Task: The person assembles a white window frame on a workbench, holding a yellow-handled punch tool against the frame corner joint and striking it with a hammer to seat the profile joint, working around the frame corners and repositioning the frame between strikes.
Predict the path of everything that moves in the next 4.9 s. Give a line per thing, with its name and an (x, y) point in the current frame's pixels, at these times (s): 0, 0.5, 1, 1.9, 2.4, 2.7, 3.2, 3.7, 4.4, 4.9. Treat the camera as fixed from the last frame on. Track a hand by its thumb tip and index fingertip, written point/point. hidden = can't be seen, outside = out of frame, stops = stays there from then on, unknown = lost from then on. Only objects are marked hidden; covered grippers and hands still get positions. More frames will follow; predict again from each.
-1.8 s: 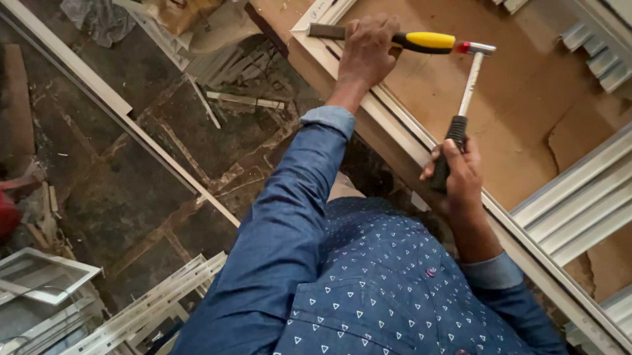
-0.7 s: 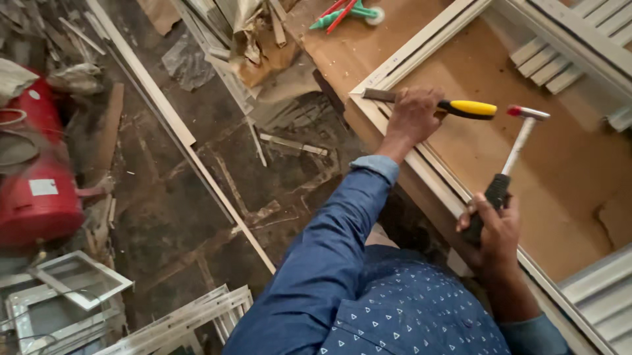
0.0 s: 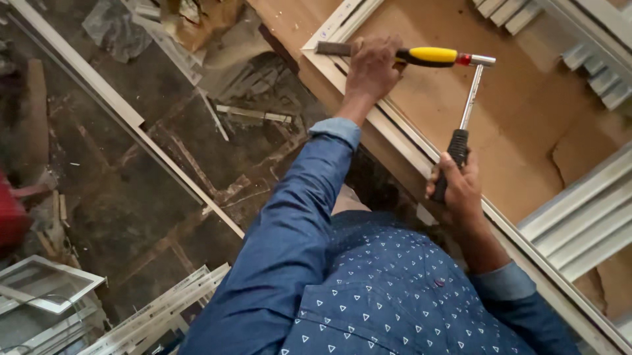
red-tipped hammer with black grip: (463, 126) (480, 126) (478, 124) (460, 130) (489, 129) (457, 121) (475, 126) (461, 119) (464, 121) (501, 118)
left hand: (403, 63)/(398, 50) (406, 59)/(398, 43) (399, 57)/(399, 40) (399, 60)/(397, 42) (393, 59)/(397, 37) (396, 58)/(395, 40) (390, 60)/(395, 37) (394, 58)/(391, 41) (389, 56)/(391, 40) (422, 77)/(415, 55)
right hand: (442, 155)/(449, 151) (456, 153)/(461, 145) (455, 152)/(462, 142) (452, 154)/(448, 153) (463, 151)/(471, 144) (440, 153)/(443, 143) (453, 149)/(458, 149) (445, 143)/(444, 141) (449, 151)/(452, 148) (467, 145)/(483, 130)

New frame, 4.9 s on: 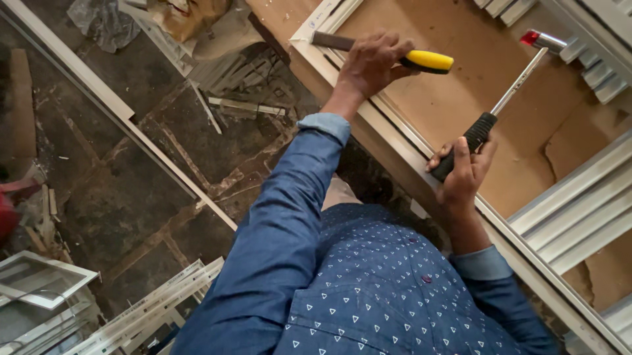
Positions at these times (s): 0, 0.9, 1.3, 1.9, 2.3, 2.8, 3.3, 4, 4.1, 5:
yellow and black handled chisel: (401, 55) (394, 46) stops
red-tipped hammer with black grip: (495, 111) (489, 110) (490, 111) (470, 126) (445, 127) (459, 120) (444, 124) (465, 118) (463, 118) (445, 122)
left hand: (416, 69)/(409, 47) (408, 59)/(410, 31) (408, 55)/(400, 33) (394, 57)/(395, 35) (399, 59)/(393, 44) (390, 58)/(391, 44) (388, 57)/(391, 37) (386, 51)/(390, 39) stops
right hand: (460, 139)/(476, 123) (456, 139)/(480, 117) (460, 140)/(472, 129) (453, 153)/(453, 152) (433, 159)/(434, 147) (443, 147)/(442, 145) (432, 150)/(434, 147) (445, 146)/(450, 139) (442, 146)/(447, 140) (425, 157)/(430, 144)

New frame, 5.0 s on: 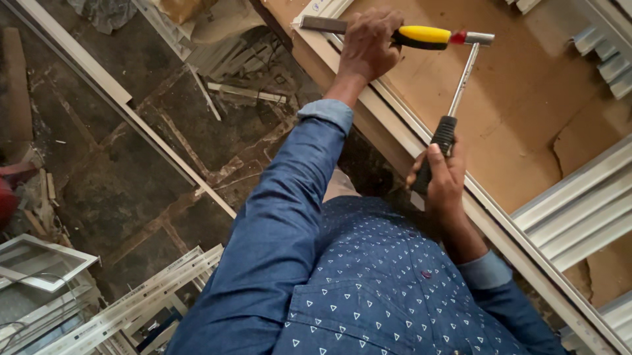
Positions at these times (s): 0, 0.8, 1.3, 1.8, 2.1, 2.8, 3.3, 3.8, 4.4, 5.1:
yellow and black handled chisel: (397, 34) (396, 33) (394, 34) (393, 32) (393, 32) (393, 31) (390, 30) (386, 29) (310, 76) (293, 63)
red-tipped hammer with black grip: (451, 114) (447, 114) (459, 112) (463, 111) (467, 112) (463, 105) (481, 113) (462, 113) (520, 125) (567, 171)
left hand: (395, 36)/(398, 26) (392, 37)/(395, 27) (393, 39)/(393, 28) (390, 32)/(394, 23) (391, 34)/(392, 26) (387, 32)/(392, 25) (387, 33)/(388, 29) (385, 33)/(389, 24) (319, 78)/(316, 63) (309, 61)/(302, 50)
right hand: (429, 150)/(434, 136) (432, 146)/(434, 135) (444, 138)/(442, 133) (444, 137)/(445, 137) (446, 135)/(446, 135) (445, 136)/(449, 124) (458, 139)/(460, 134) (444, 143)/(445, 140) (469, 148)/(501, 138) (510, 184)/(539, 184)

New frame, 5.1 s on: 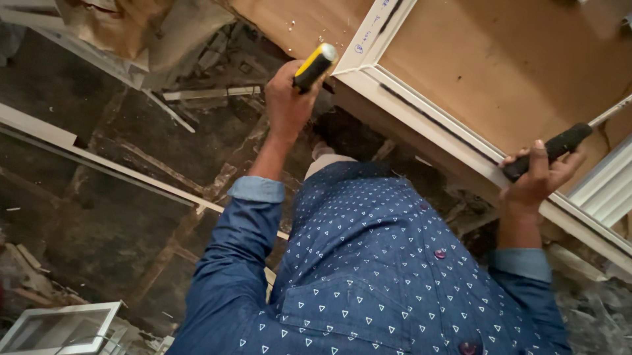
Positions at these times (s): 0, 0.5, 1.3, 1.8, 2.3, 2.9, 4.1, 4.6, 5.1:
yellow and black handled chisel: (302, 81) (289, 82) (313, 42) (289, 25) (315, 22) (310, 18) outside outside outside
red-tipped hammer with black grip: (591, 125) (600, 132) (601, 124) (598, 122) (589, 120) (585, 120) (516, 68) (530, 63) outside
left hand: (320, 74)/(308, 64) (311, 74)/(298, 70) (311, 49)/(311, 33) (327, 25)/(304, 16) (367, 16)/(344, 27) (351, 23)/(340, 23) (425, 2)/outside outside outside
right hand: (537, 145)/(563, 139) (539, 150)/(584, 141) (540, 145)/(590, 144) (536, 144)/(587, 138) (527, 146)/(580, 140) (523, 144)/(571, 133) (540, 144)/(562, 90) (553, 136)/(564, 90) (621, 122)/outside

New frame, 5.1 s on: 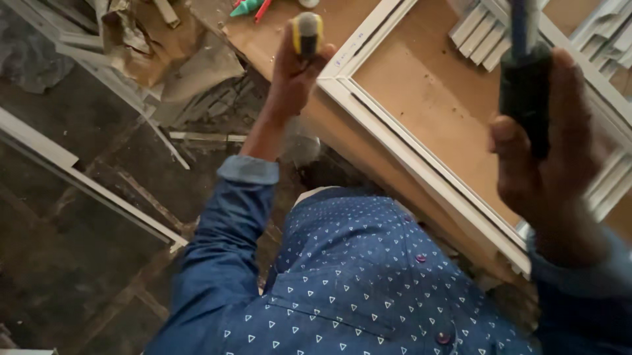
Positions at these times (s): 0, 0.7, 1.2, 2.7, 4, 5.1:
yellow and black handled chisel: (307, 49) (274, 43) (275, 47) (299, 48) (303, 48) (305, 79)
red-tipped hammer with black grip: (524, 47) (415, 96) (415, 94) (456, 112) (402, 106) (490, 141)
left hand: (329, 53)/(316, 31) (298, 40)/(286, 39) (296, 46)/(287, 41) (325, 36)/(314, 46) (333, 41)/(315, 46) (308, 92)/(301, 69)
right hand: (496, 121)/(539, 72) (410, 132)/(425, 106) (411, 129)/(424, 103) (450, 150)/(461, 103) (422, 171)/(422, 116) (462, 164)/(479, 154)

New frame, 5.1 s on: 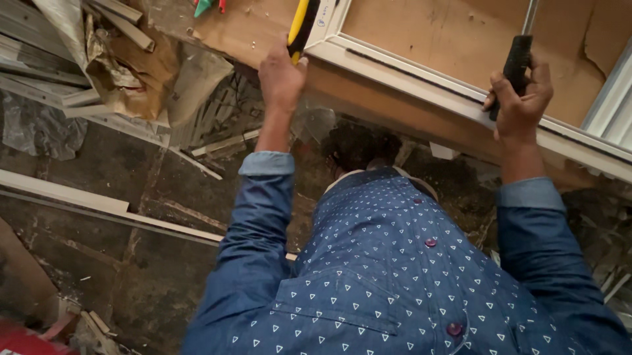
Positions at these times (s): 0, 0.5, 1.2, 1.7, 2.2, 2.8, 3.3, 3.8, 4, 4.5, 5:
yellow and black handled chisel: (295, 49) (284, 46) (294, 37) (284, 41) (307, 66) (388, 105) (371, 109) (389, 121) (410, 121) (423, 124) (426, 87)
red-tipped hammer with black grip: (524, 35) (525, 36) (521, 36) (503, 40) (483, 64) (454, 95) (506, 88) outside outside outside hidden
white window frame: (557, 138) (557, 138) (554, 138) (548, 139) (545, 144) (520, 136) (517, 136) (504, 141) (494, 140) (498, 138) (498, 125)
left hand: (303, 61)/(287, 39) (301, 48)/(288, 43) (316, 41)/(296, 44) (306, 40)/(285, 50) (328, 65)/(305, 60) (400, 110)/(402, 93) (385, 120)/(381, 103) (401, 134)/(401, 124) (427, 135)/(427, 120) (441, 136)/(444, 115) (449, 102)/(443, 83)
right hand: (496, 75)/(514, 56) (496, 77)/(514, 57) (491, 77)/(509, 59) (478, 80)/(492, 68) (468, 114)/(480, 89) (442, 149)/(456, 124) (480, 152)/(485, 131) unknown

